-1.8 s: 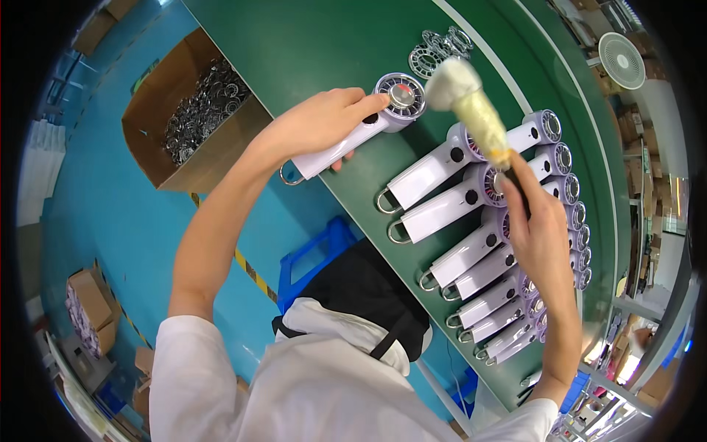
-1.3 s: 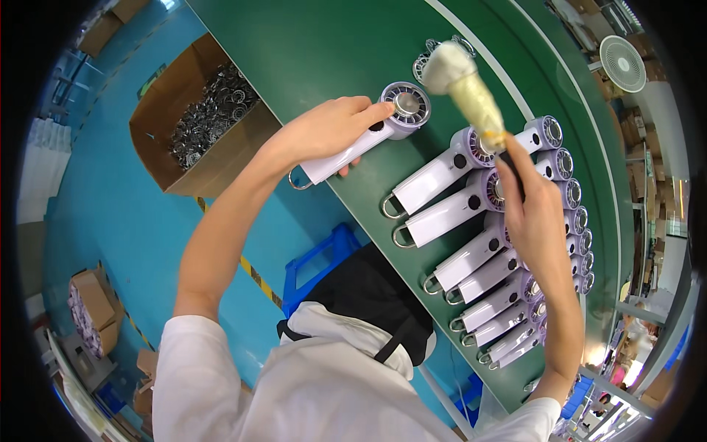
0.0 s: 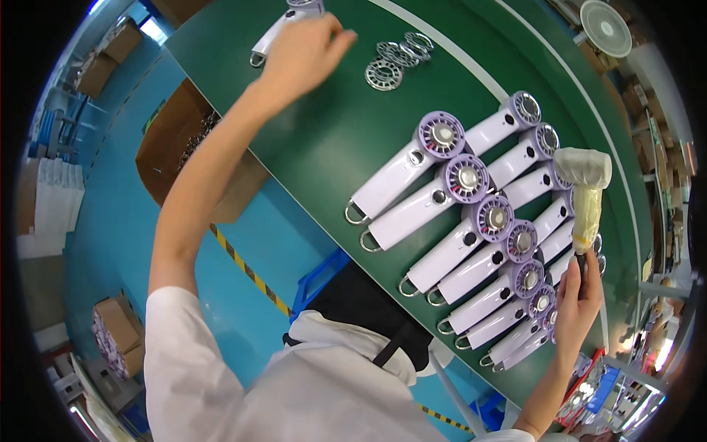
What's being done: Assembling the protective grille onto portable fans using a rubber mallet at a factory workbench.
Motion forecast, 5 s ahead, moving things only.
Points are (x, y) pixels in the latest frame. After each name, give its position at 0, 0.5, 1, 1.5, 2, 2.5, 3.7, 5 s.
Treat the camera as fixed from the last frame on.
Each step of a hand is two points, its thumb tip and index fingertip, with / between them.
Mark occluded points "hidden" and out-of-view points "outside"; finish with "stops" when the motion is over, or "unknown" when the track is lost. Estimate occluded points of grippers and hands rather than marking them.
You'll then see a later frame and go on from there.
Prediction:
rubber mallet with wrapped head: (587, 220) (586, 360) (556, 370) stops
lilac handheld fan: (402, 168) (402, 168) (402, 168) (402, 168) (402, 151) (419, 184) (423, 196) (496, 237)
chrome ring grille: (383, 75) (380, 72) (373, 61) (491, 130) (517, 100) (494, 118) (502, 115) (542, 233)
left hand: (354, 38)/(334, 32) (387, 78)/(370, 50) (382, 36)/(380, 62) (447, 118)/(412, 110) (431, 150)/(403, 130) (457, 183)/(420, 162) (410, 152)/(404, 135) (525, 238)/(491, 231)
right hand: (572, 263)/(579, 242) (566, 371)/(575, 369) (573, 365)/(584, 364) (499, 138)/(503, 112) (505, 118)/(503, 100) (450, 164)/(462, 125) (465, 193)/(490, 145) (562, 239)/(574, 233)

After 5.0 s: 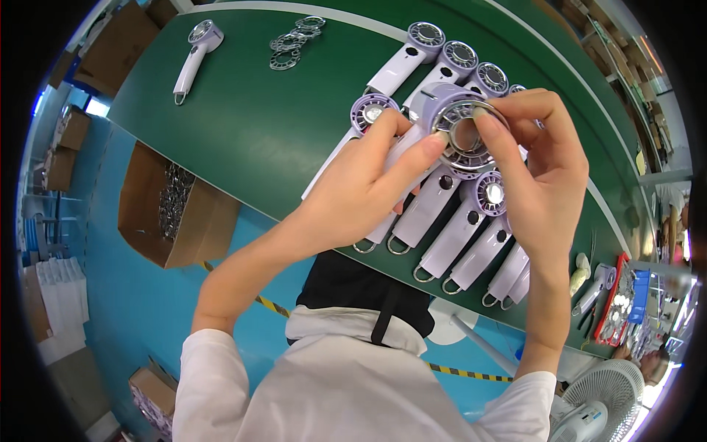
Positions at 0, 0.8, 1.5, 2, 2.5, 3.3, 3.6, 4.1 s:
rubber mallet with wrapped head: (576, 284) (576, 284) (583, 290) (370, 70) (348, 86) (378, 107) (378, 87) (376, 89)
lilac handheld fan: (407, 152) (389, 158) (260, 145) (276, 152) (277, 152) (272, 153) stops
chrome ring grille: (468, 133) (442, 141) (281, 104) (308, 107) (307, 106) (304, 108) stops
left hand: (437, 140)/(414, 154) (407, 147)/(393, 146) (265, 110)/(272, 136) (289, 112)/(296, 140) (292, 110)/(296, 145) (289, 113)/(293, 144) stops
right hand: (481, 124)/(493, 111) (433, 181)/(441, 90) (570, 305)/(564, 309) (414, 112)/(410, 83) (394, 110)/(389, 85) (425, 138)/(418, 109) (424, 132)/(418, 101) (413, 140)/(411, 108)

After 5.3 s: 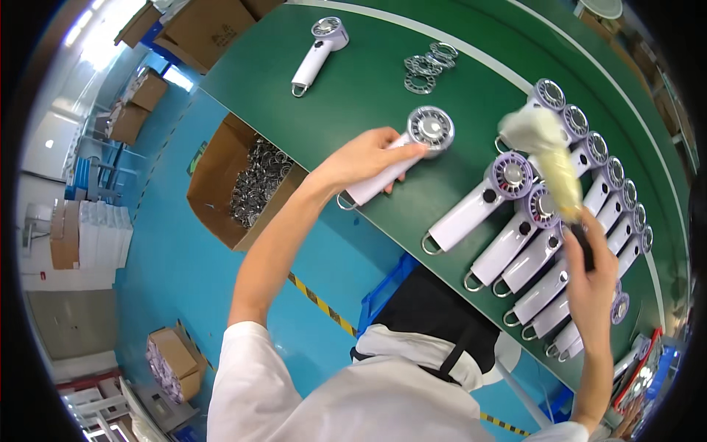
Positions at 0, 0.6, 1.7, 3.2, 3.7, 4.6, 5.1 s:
rubber mallet with wrapped head: (561, 185) (624, 371) (602, 379) hidden (608, 350) stops
lilac handheld fan: (316, 55) (316, 55) (279, 10) (277, 19) hidden hidden hidden
lilac handheld fan: (394, 165) (341, 55) (286, 17) (289, 40) stops
lilac handheld fan: (475, 207) (475, 207) (475, 207) (436, 190) (456, 215) (460, 207) (473, 209)
chrome ring grille: (431, 127) (343, 34) (288, 4) hidden hidden hidden hidden
chrome ring grille: (421, 65) (421, 65) (421, 65) (522, 88) (550, 167) (551, 201) (526, 140)
left hand: (424, 149)/(401, 146) (347, 66)/(326, 50) (283, 23)/(266, 10) (456, 181)/(451, 184) (487, 211)/(471, 207) (481, 207)/(471, 197) (485, 204)/(475, 190)
right hand: (571, 239)/(576, 213) (607, 379)/(610, 379) (588, 385)/(593, 386) (543, 97)/(532, 92) (562, 171)/(568, 136) (577, 179)/(559, 162) (507, 195)/(527, 138)

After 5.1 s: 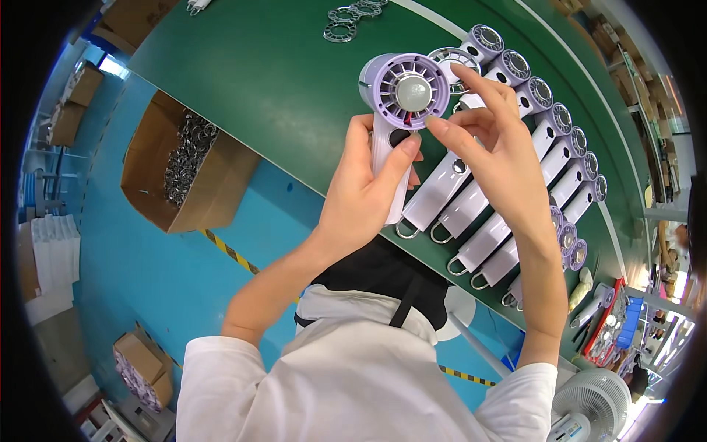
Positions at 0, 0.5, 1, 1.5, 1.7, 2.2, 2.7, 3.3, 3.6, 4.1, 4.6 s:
lilac handheld fan: (397, 148) (400, 150) (401, 150) (390, 151) (396, 156) (398, 162) (398, 156) (397, 153) (397, 155) (396, 160) (340, 167)
chrome ring grille: (452, 70) (453, 71) (460, 67) (518, 60) (479, 95) (462, 120) (451, 126) (454, 135) (451, 137) (447, 147) (380, 133)
left hand: (410, 141)/(399, 129) (418, 144)/(408, 131) (426, 148)/(410, 133) (411, 139)/(402, 139) (422, 148)/(405, 148) (431, 161)/(402, 155) (420, 142)/(399, 168) (421, 149)/(394, 171) (421, 149)/(394, 174) (411, 147)/(387, 176) (385, 125)/(387, 156)
right hand: (433, 128)/(455, 73) (432, 128)/(446, 81) (436, 128)/(446, 84) (507, 99)/(510, 87) (476, 128)/(487, 106) (468, 107)/(460, 85) (456, 115)/(454, 97) (454, 117)/(456, 98) (449, 117)/(449, 97) (435, 130)/(440, 79) (434, 164)/(438, 99)

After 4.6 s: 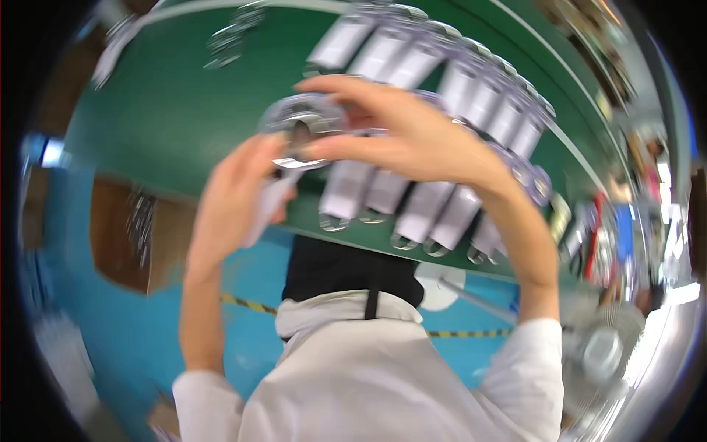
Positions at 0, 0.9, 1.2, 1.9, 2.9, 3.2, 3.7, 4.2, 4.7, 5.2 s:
rubber mallet with wrapped head: (559, 227) (579, 152) (310, 71) (331, 70) (350, 109) (350, 103) (580, 210) (565, 234) (553, 250) (549, 234)
lilac handheld fan: (278, 180) (251, 153) (252, 156) (254, 154) (247, 154) (242, 158) (132, 56) (117, 59) (104, 53) (123, 52)
chrome ring grille: (300, 135) (279, 98) (252, 108) (251, 110) (264, 107) (248, 110) (140, 25) (126, 29) (117, 26) (137, 17)
left hand: (265, 138)/(286, 164) (258, 114)/(264, 144) (263, 114)/(269, 148) (266, 113)/(270, 149) (263, 114)/(263, 147) (255, 115)/(262, 145) (147, 45)/(134, 48) (129, 52)/(116, 49) (118, 44)/(109, 41) (240, 40)/(209, 47)
right hand: (319, 158)/(310, 89) (557, 188)/(548, 180) (387, 111)/(380, 82) (397, 110)/(390, 85) (403, 148)/(395, 119) (412, 145)/(403, 112) (566, 231)/(569, 224) (559, 278)/(564, 276) (536, 273)/(538, 274) (556, 241)/(566, 237)

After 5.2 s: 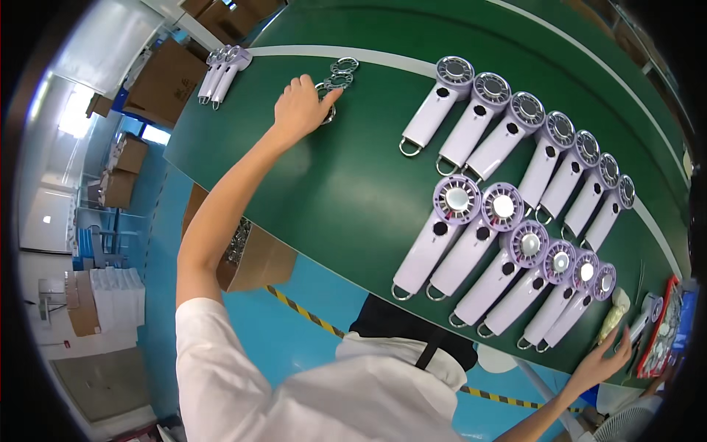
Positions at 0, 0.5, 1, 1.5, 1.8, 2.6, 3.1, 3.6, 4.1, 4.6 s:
lilac handheld fan: (432, 241) (432, 241) (432, 241) (433, 231) (434, 239) (431, 241) (432, 239) (432, 239) (423, 225) (421, 226)
chrome ring grille: (325, 112) (315, 127) (511, 203) (527, 257) (484, 250) (464, 255) (455, 248) (455, 248) (469, 228) (485, 217)
left hand: (337, 91)/(308, 94) (324, 127)/(311, 107) (441, 206)/(422, 199) (460, 238)/(434, 216) (460, 244)/(433, 221) (454, 247)/(427, 222) (451, 248)/(425, 223) (450, 248)/(424, 223) (450, 231)/(422, 214) (445, 229)/(425, 208)
right hand: (614, 329)/(624, 325) (548, 231)/(554, 211) (514, 191)/(505, 170) (510, 219)/(506, 196) (469, 224)/(484, 167) (450, 236)/(471, 173) (459, 231)/(467, 180) (462, 231)/(476, 175) (476, 210)/(486, 177) (506, 194)/(497, 168)

